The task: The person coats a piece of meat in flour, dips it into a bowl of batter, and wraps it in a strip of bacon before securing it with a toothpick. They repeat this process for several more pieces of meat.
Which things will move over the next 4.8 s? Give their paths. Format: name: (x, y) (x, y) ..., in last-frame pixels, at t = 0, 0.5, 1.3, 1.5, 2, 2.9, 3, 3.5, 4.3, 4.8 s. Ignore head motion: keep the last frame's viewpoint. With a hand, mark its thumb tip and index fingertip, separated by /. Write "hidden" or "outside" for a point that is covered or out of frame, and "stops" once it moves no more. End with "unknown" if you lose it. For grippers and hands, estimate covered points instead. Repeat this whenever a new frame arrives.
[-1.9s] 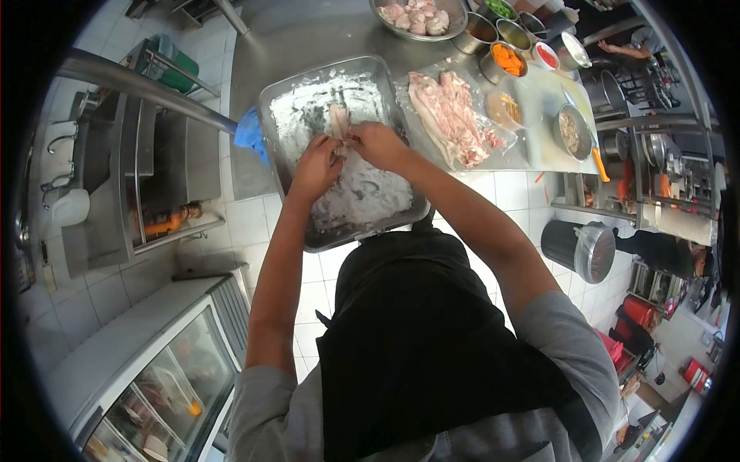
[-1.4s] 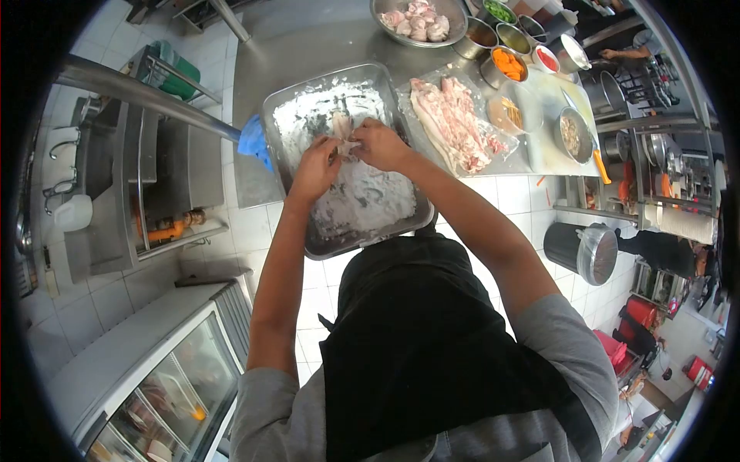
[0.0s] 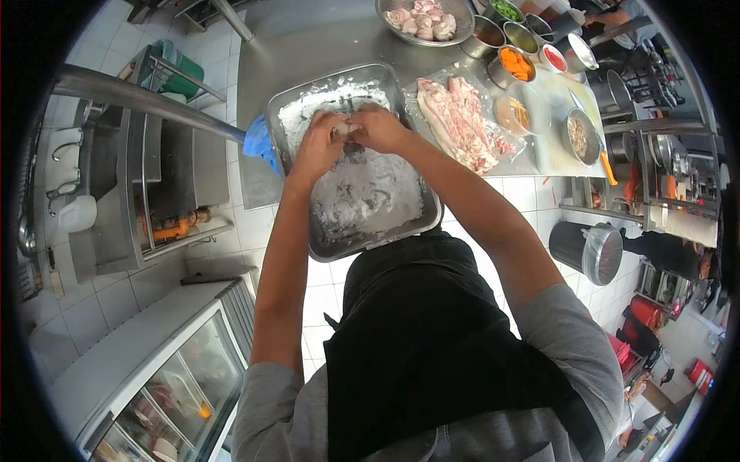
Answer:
bacon-wrapped meat roll: (343, 128) (347, 122) (383, 148) (379, 149) (398, 148) (358, 160) (355, 162) (352, 167) (392, 164) (410, 160)
wooden toothpick: hidden hidden hidden hidden (516, 100) (386, 175) (379, 180) (371, 183) (413, 173) (432, 172)
left hand: (337, 128)/(340, 109) (337, 118)/(335, 103) (385, 144)/(382, 132) (383, 143)/(378, 137) (395, 149)/(398, 136) (362, 173)/(357, 153) (357, 176)/(353, 157) (359, 181)/(347, 157) (392, 177)/(387, 154) (413, 175)/(409, 153)
right hand: (352, 136)/(349, 123) (351, 131)/(353, 115) (476, 128)/(472, 120) (518, 105)/(516, 101) (519, 102)/(520, 97) (398, 183)/(404, 174) (389, 189)/(397, 181) (383, 185)/(387, 179) (424, 178)/(427, 173) (440, 175)/(444, 170)

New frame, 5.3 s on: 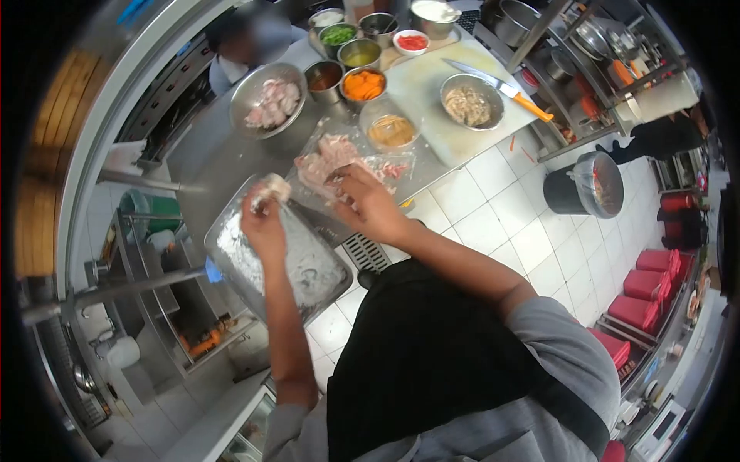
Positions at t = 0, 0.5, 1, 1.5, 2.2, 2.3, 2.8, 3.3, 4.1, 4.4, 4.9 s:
bacon-wrapped meat roll: (274, 188) (269, 116) (256, 125) hidden hidden hidden hidden hidden hidden hidden hidden
raw bacon strip: hidden hidden (325, 182) (335, 198) (349, 186) (349, 185) (355, 198) (357, 196) (344, 191) (335, 188) (329, 187)
left hand: (271, 196)/(260, 181) (284, 119)/(284, 111) (334, 204)/(333, 194) (329, 203)/(329, 191) (335, 193)/(336, 189) (334, 192)/(335, 188) (341, 200)/(344, 195) (342, 199)/(346, 193) (337, 194)/(339, 186) (327, 185)/(327, 177) (311, 167)/(313, 166)
right hand: (341, 200)/(334, 183) (415, 174)/(411, 167) (363, 205)/(362, 197) (356, 202)/(357, 191) (362, 185)/(364, 179) (363, 187)/(363, 180) (367, 195)/(370, 189) (372, 194)/(370, 183) (351, 200)/(351, 181) (345, 201)/(349, 184) (357, 212)/(361, 203)

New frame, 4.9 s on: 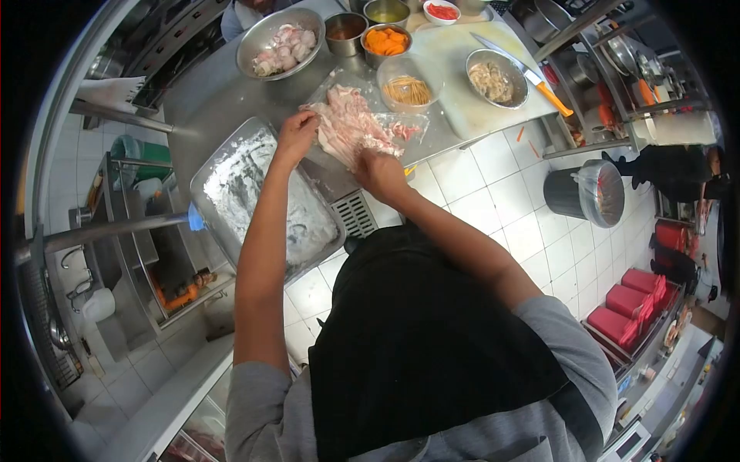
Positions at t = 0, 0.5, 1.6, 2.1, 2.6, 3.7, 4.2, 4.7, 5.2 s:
raw bacon strip: (333, 139) (312, 125) (255, 195) (240, 222) (165, 229) (180, 239) (245, 194) (263, 192) (271, 206)
left hand: (317, 114)/(319, 115) (289, 95)/(297, 96) (263, 231)/(261, 224) (289, 271)/(287, 253) (180, 243)/(163, 232) (168, 243)/(166, 225) (221, 182)/(224, 173) (245, 166)/(245, 164) (253, 177)/(250, 172)
right hand: (359, 169)/(365, 159) (334, 167)/(327, 143) (246, 178)/(249, 172) (223, 211)/(225, 203) (159, 242)/(160, 234) (273, 204)/(261, 195) (270, 219)/(270, 218) (277, 216)/(288, 214) (293, 239)/(304, 231)

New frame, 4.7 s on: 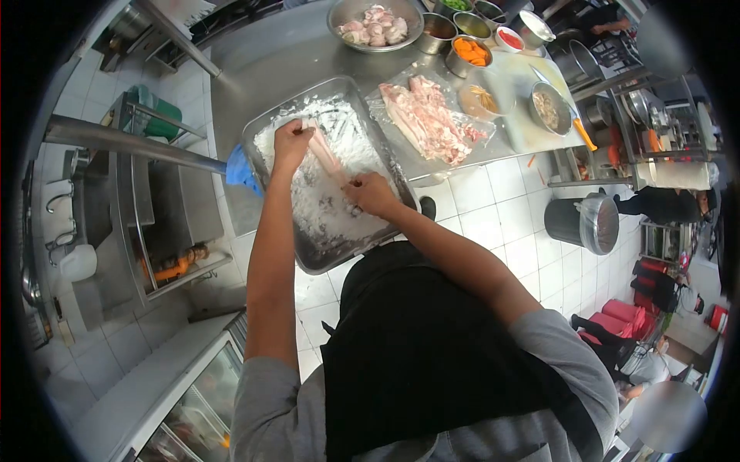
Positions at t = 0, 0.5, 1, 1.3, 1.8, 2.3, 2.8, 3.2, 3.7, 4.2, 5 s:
raw bacon strip: (327, 157) (336, 173) (331, 160) stops
small battered meat piece: hidden hidden hidden hidden hidden hidden (557, 102) (450, 144) (365, 202) (351, 176) (347, 186)
left hand: (313, 126)/(311, 124) (324, 138)/(321, 132) (421, 129)/(421, 118) (543, 137)/(543, 118) (544, 129)/(537, 127) (540, 125)/(539, 126) (544, 122)/(544, 112) (353, 172)/(346, 161) (366, 200)/(341, 190) (349, 197)/(345, 187) (347, 193)/(343, 188)
right hand: (344, 184)/(351, 185) (355, 212)/(366, 207) (535, 104)/(532, 98) (545, 108)/(541, 99) (536, 109)/(536, 100) (536, 113)/(534, 99) (559, 102)/(558, 97) (462, 151)/(452, 134) (379, 200)/(375, 196) (368, 177)/(364, 173) (354, 187)/(346, 183)

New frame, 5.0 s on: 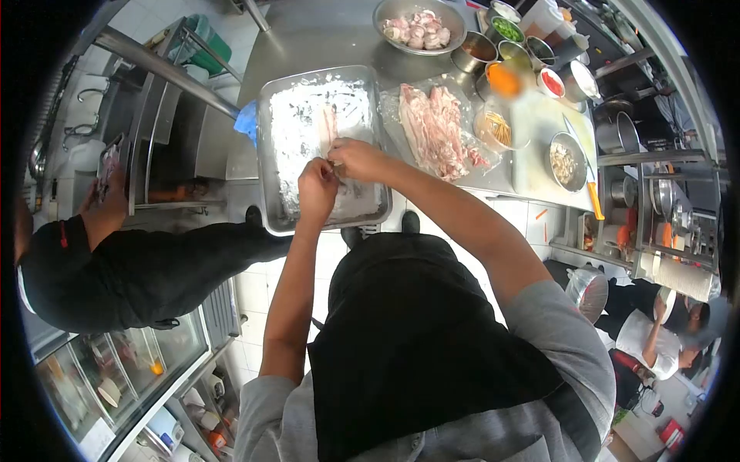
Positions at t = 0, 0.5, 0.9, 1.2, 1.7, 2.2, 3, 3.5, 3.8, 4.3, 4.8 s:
raw bacon strip: (328, 132) (325, 133) (325, 132) (326, 133) (326, 132) (324, 132) (323, 125) (322, 124) (325, 121) (323, 119) (324, 115)
small battered meat piece: (333, 165) (325, 161) (328, 158) (329, 159) (329, 157) (323, 154) (322, 142) hidden hidden hidden hidden
left hand: (331, 172)/(329, 165) (327, 166)/(326, 154) (322, 163)/(325, 152) (322, 166)/(324, 151) (322, 168)/(327, 150) (320, 157)/(323, 144) (318, 143)/(319, 135) (315, 138)/(318, 124) (320, 138)/(323, 127) (317, 125)/(319, 110) (317, 118)/(322, 107)
right hand: (340, 168)/(334, 162) (334, 156)/(335, 152) (334, 158)/(336, 150) (332, 166)/(335, 153) (336, 167)/(337, 155) (334, 162)/(336, 151) (335, 144)/(337, 139) (333, 143)/(331, 132) (337, 134)/(338, 125) (333, 129)/(332, 117) (329, 124)/(329, 107)

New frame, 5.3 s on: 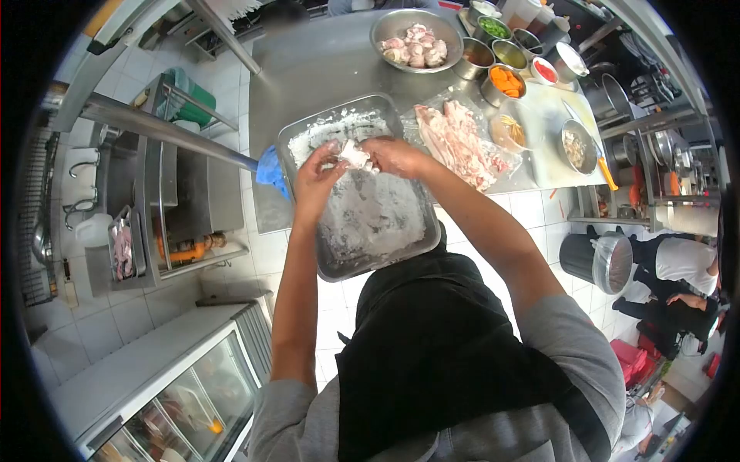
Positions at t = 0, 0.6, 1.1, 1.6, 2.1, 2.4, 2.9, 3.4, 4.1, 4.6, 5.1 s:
raw bacon strip: (354, 156) (343, 176) (348, 187) (364, 189) (360, 186) (353, 184) (337, 196) (340, 202) (350, 198) (363, 85) (421, 52)
wooden toothpick: hidden hidden hidden hidden (507, 120) (385, 186) (353, 212) (355, 210) hidden hidden hidden
left hand: (347, 163)/(336, 140) (341, 180)/(335, 162) (348, 185)/(343, 178) (363, 187)/(358, 175) (358, 186)/(350, 175) (352, 191)/(343, 177) (335, 206)/(326, 193) (339, 209)/(329, 197) (353, 204)/(347, 187) (373, 87)/(361, 72) (452, 146)/(446, 136)
right hand: (360, 145)/(361, 157) (386, 178)/(383, 186) (516, 127)/(517, 124) (504, 131)/(506, 125) (507, 122)/(508, 113) (402, 189)/(401, 181) (364, 214)/(366, 205) (360, 211)/(360, 203) (372, 209)/(375, 204) (457, 181)/(452, 177) (488, 178)/(487, 170)

